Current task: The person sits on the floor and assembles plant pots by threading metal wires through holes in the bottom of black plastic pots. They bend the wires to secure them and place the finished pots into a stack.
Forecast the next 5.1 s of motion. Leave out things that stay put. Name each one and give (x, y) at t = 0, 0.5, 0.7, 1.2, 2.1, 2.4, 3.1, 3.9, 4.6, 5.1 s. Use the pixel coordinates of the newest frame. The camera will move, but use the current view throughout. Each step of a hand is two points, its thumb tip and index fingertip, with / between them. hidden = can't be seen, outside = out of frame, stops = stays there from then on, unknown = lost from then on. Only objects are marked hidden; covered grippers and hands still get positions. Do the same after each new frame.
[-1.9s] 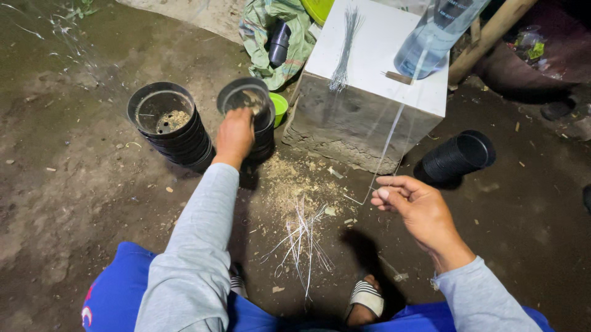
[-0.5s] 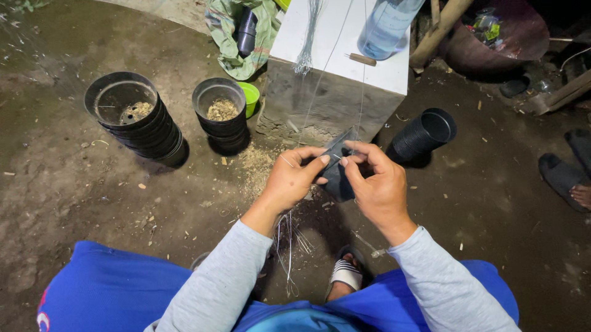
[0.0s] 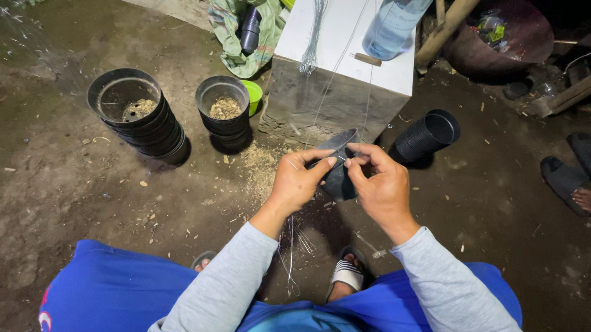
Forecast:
black plastic plant pot: (338, 168) (322, 160) (322, 162) (320, 156) (322, 160) (320, 157) (327, 156) (321, 164) (324, 180) (315, 173)
thin metal wire hanger: (366, 115) (348, 119) (348, 117) (348, 115) (337, 118) (335, 118) (310, 114) (326, 135) (327, 125) (317, 132)
left hand: (334, 162)/(336, 154) (334, 166)/(333, 159) (334, 166)/(331, 157) (333, 168)/(331, 159) (335, 172)/(334, 164) (339, 170)/(335, 158) (337, 174)/(336, 169) (331, 179)/(327, 174) (337, 182)/(334, 172) (327, 175)/(325, 175)
right hand: (349, 162)/(352, 146) (350, 167)/(351, 151) (349, 168)/(350, 152) (350, 166)/(350, 152) (346, 170)/(346, 156) (341, 169)/(348, 162) (341, 184)/(341, 174) (336, 186)/(343, 172) (339, 181)/(342, 179) (336, 187)/(335, 186)

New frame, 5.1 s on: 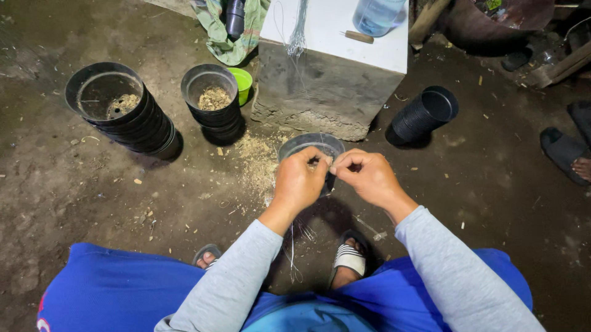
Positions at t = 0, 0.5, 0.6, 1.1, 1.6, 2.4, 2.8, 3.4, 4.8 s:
black plastic plant pot: (314, 159) (310, 167) (311, 164) (321, 172) (326, 173) (327, 166) (325, 162) (326, 166) (326, 178)
thin metal wire hanger: (314, 115) (307, 115) (306, 115) (299, 115) (362, 101) (321, 100) (346, 103) (348, 104) (320, 103)
left hand: (327, 160)/(325, 160) (336, 166)/(333, 163) (334, 162)/(330, 156) (333, 158)/(332, 156) (294, 138)/(293, 123) (313, 163)/(317, 154) (324, 166)/(326, 155) (329, 168)/(331, 158) (334, 157)/(331, 155)
right hand: (337, 171)/(336, 171) (333, 170)/(341, 165) (331, 170)/(335, 167) (334, 175)/(334, 174) (364, 166)/(361, 167) (371, 133)/(367, 134) (339, 161)/(340, 163) (339, 160)/(340, 150) (335, 163)/(339, 162)

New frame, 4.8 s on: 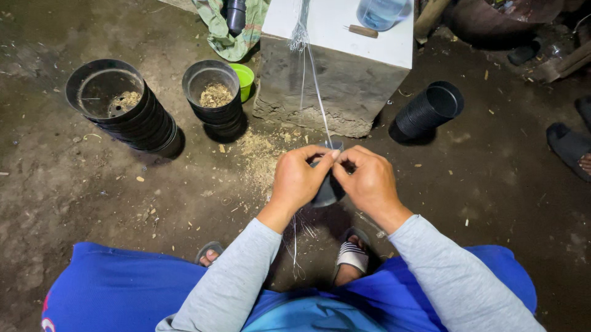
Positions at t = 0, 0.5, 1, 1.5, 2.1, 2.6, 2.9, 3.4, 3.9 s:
thin metal wire hanger: (319, 100) (327, 102) (350, 109) (340, 104) (341, 100) (320, 99) (312, 98) (329, 93) (341, 87)
left hand: (334, 155)/(330, 153) (331, 160)/(331, 158) (327, 171)/(327, 168) (336, 164)/(334, 158) (335, 159)/(339, 154) (333, 158)/(334, 160) (330, 158)/(328, 158) stops
right hand: (335, 161)/(339, 160) (334, 168)/(338, 161) (333, 175)/(340, 169) (339, 172)/(346, 165) (341, 169)/(342, 168) (340, 172)/(343, 170) (336, 174)/(339, 173) (334, 172)/(338, 169) (331, 184)/(331, 178)

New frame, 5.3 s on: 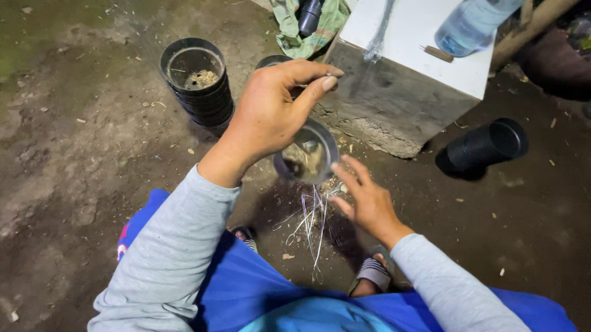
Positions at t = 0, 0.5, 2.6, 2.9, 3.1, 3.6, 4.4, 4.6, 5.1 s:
black plastic plant pot: (306, 152) (245, 96) (194, 63) stops
thin metal wire hanger: (314, 90) (186, 31) hidden hidden hidden hidden hidden hidden hidden
thin metal wire hanger: hidden hidden (313, 241) (325, 213) (339, 196) (375, 157) (381, 170) (381, 168) (377, 176)
left hand: (330, 82)/(335, 73) outside unknown
right hand: (334, 200)/(336, 170) (277, 131)/(267, 120) (307, 243)/(309, 246) (316, 207)/(314, 211) (331, 191)/(330, 201) (408, 145)/(418, 137) (389, 160)/(383, 159) (392, 160)/(386, 161) (393, 164)/(387, 167)

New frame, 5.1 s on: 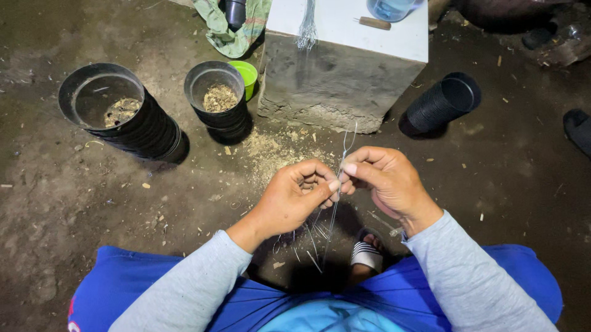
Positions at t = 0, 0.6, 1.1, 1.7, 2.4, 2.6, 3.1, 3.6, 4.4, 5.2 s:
thin metal wire hanger: (339, 183) (340, 185) (343, 173) (340, 178) (345, 174) (336, 174) (316, 162) (248, 111) (343, 138) (347, 109)
black plastic plant pot: (215, 89) (215, 89) (215, 89) (215, 89) (215, 89) (215, 89) (215, 89) (215, 89) (212, 89) (204, 92)
left hand: (335, 186)/(335, 187) (336, 189)/(338, 190) (334, 179)/(335, 173) (335, 180)/(333, 179) (327, 177)/(327, 178) (325, 175)/(331, 162) (309, 152)/(319, 140) (243, 108)/(241, 95) (225, 113)/(219, 101) (229, 110)/(227, 104)
right hand: (352, 165)/(346, 169) (351, 165)/(346, 167) (353, 165)/(353, 161) (346, 167)/(344, 163) (354, 166)/(348, 168) (342, 170)/(336, 168) (335, 165)/(329, 161) (324, 216)/(317, 204) (338, 186)/(330, 182) (331, 189)/(325, 187)

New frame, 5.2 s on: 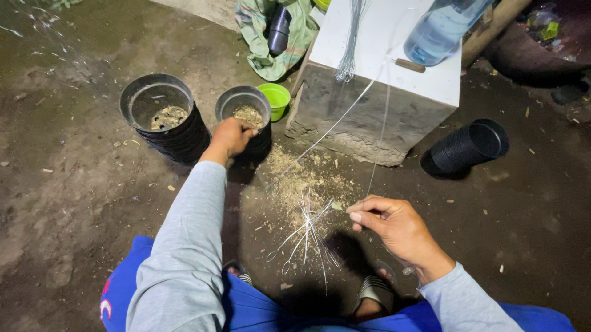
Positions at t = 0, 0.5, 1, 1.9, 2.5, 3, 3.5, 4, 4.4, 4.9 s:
thin metal wire hanger: (380, 143) (381, 140) (372, 172) (347, 147) (339, 153) (320, 155) (361, 137) (341, 157) (338, 156) (335, 153)
black plastic plant pot: (244, 110) (250, 98) (336, 181) (344, 205) (332, 204) (335, 206) (339, 200) (336, 221) (336, 223) (332, 209)
left hand: (265, 129)/(264, 123) (258, 120)/(265, 110) (316, 166)/(317, 157) (340, 208)/(341, 197) (347, 209)/(346, 199) (346, 216)/(346, 209) (345, 225)/(343, 218) (352, 225)/(345, 206) (347, 215)/(342, 217) (345, 209)/(340, 211)
right hand: (354, 217)/(348, 214) (359, 210)/(352, 206) (378, 194)/(375, 189) (356, 210)/(357, 206) (348, 219)/(350, 210) (350, 222)/(357, 209) (350, 229)/(357, 220) (354, 219)/(354, 217) (353, 226)/(355, 224) (353, 225)/(348, 214)

